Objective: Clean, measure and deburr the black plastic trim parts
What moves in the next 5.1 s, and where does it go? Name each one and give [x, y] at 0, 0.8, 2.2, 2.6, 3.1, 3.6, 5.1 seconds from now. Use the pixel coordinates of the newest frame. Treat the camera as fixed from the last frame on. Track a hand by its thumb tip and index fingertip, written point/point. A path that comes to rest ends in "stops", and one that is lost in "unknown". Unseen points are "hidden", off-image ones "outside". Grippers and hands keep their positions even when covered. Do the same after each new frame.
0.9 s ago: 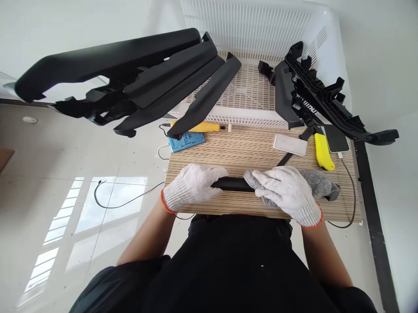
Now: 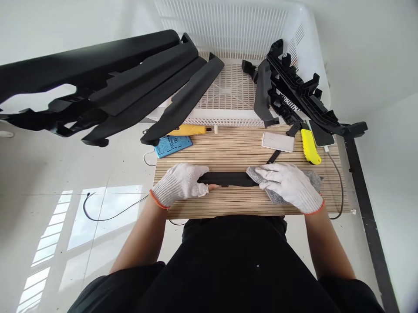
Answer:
long black plastic trim part: [238, 179] [234, 176] [239, 174] [232, 177] [242, 181] [259, 189] [238, 180]
grey cleaning cloth: [282, 184] [281, 177] [283, 179] [274, 180] [267, 180] [262, 184] [278, 181]
left hand: [216, 183]/[200, 182] [206, 182]/[182, 182] [217, 179]/[195, 176] [220, 182]/[200, 179] [220, 186]/[202, 182] [226, 193]/[212, 187] [216, 187]/[200, 184]
right hand: [261, 181]/[251, 176] [259, 178]/[252, 170] [269, 176]/[257, 170] [255, 181]/[243, 178] [246, 186]/[233, 179] [239, 193]/[228, 183] [260, 188]/[252, 180]

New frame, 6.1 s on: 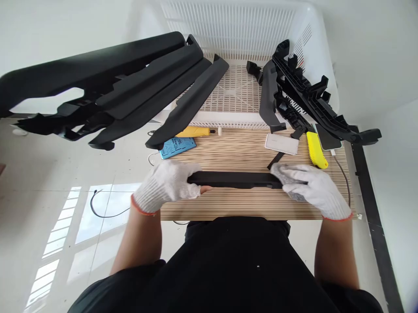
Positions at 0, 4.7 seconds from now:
long black plastic trim part: [236, 179] [258, 189]
left hand: [212, 185]/[189, 183] [250, 190]/[254, 185]

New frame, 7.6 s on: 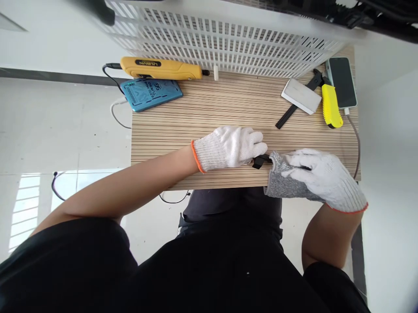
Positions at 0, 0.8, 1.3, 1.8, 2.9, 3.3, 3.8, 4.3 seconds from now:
long black plastic trim part: [294, 163] [289, 162] [290, 155] [305, 159] [296, 153] [288, 152] [286, 148] [289, 148]
grey cleaning cloth: [287, 177] [290, 174] [301, 173] [255, 174] [271, 171] [276, 170] [290, 169] [272, 165]
left hand: [253, 148]/[253, 149] [249, 151]/[252, 147] [264, 140]/[240, 150] [264, 127]/[236, 148] [262, 134]/[234, 144] [259, 133]/[229, 143] [254, 128]/[228, 139] [254, 128]/[229, 140]
right hand: [292, 168]/[286, 169] [287, 172]/[288, 156] [299, 171]/[299, 157] [249, 149]/[249, 132] unknown

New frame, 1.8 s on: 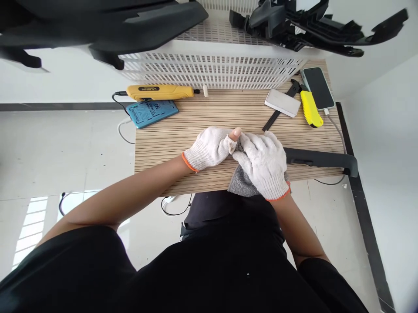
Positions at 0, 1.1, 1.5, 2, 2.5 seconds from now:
long black plastic trim part: [289, 156] [279, 151] [274, 151] [273, 148] [275, 148]
grey cleaning cloth: [247, 174] [261, 170] [267, 169] [281, 168] [262, 165]
left hand: [246, 130]/[228, 152] [246, 136]/[225, 149] [244, 136]/[221, 148] stops

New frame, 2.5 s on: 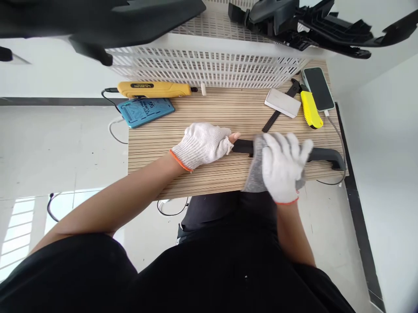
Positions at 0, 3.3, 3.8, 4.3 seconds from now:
long black plastic trim part: [274, 150] [318, 165] [319, 159] hidden
grey cleaning cloth: [261, 167] hidden hidden [284, 200]
left hand: [239, 134]/[219, 147] [242, 137]/[219, 153] [247, 151]/[231, 161] unknown

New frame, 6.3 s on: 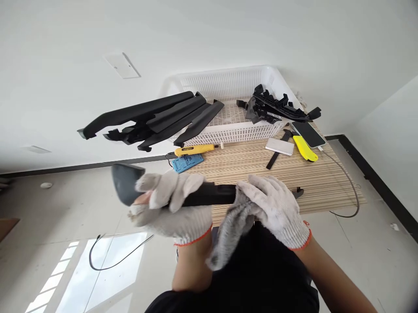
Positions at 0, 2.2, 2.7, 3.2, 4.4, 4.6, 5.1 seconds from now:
long black plastic trim part: [216, 194] [198, 229] [219, 225] [241, 221] [246, 213] [250, 210] [258, 207]
grey cleaning cloth: [235, 224] [223, 166] stops
black caliper: [279, 149] [279, 149] [280, 149] [292, 156] [281, 199] stops
right hand: [249, 205]/[240, 183] [266, 161]/[263, 181] [274, 152]/[283, 150] [287, 169]/[283, 163] [286, 210]/[286, 191] [282, 207]/[288, 190] [278, 205]/[285, 205]

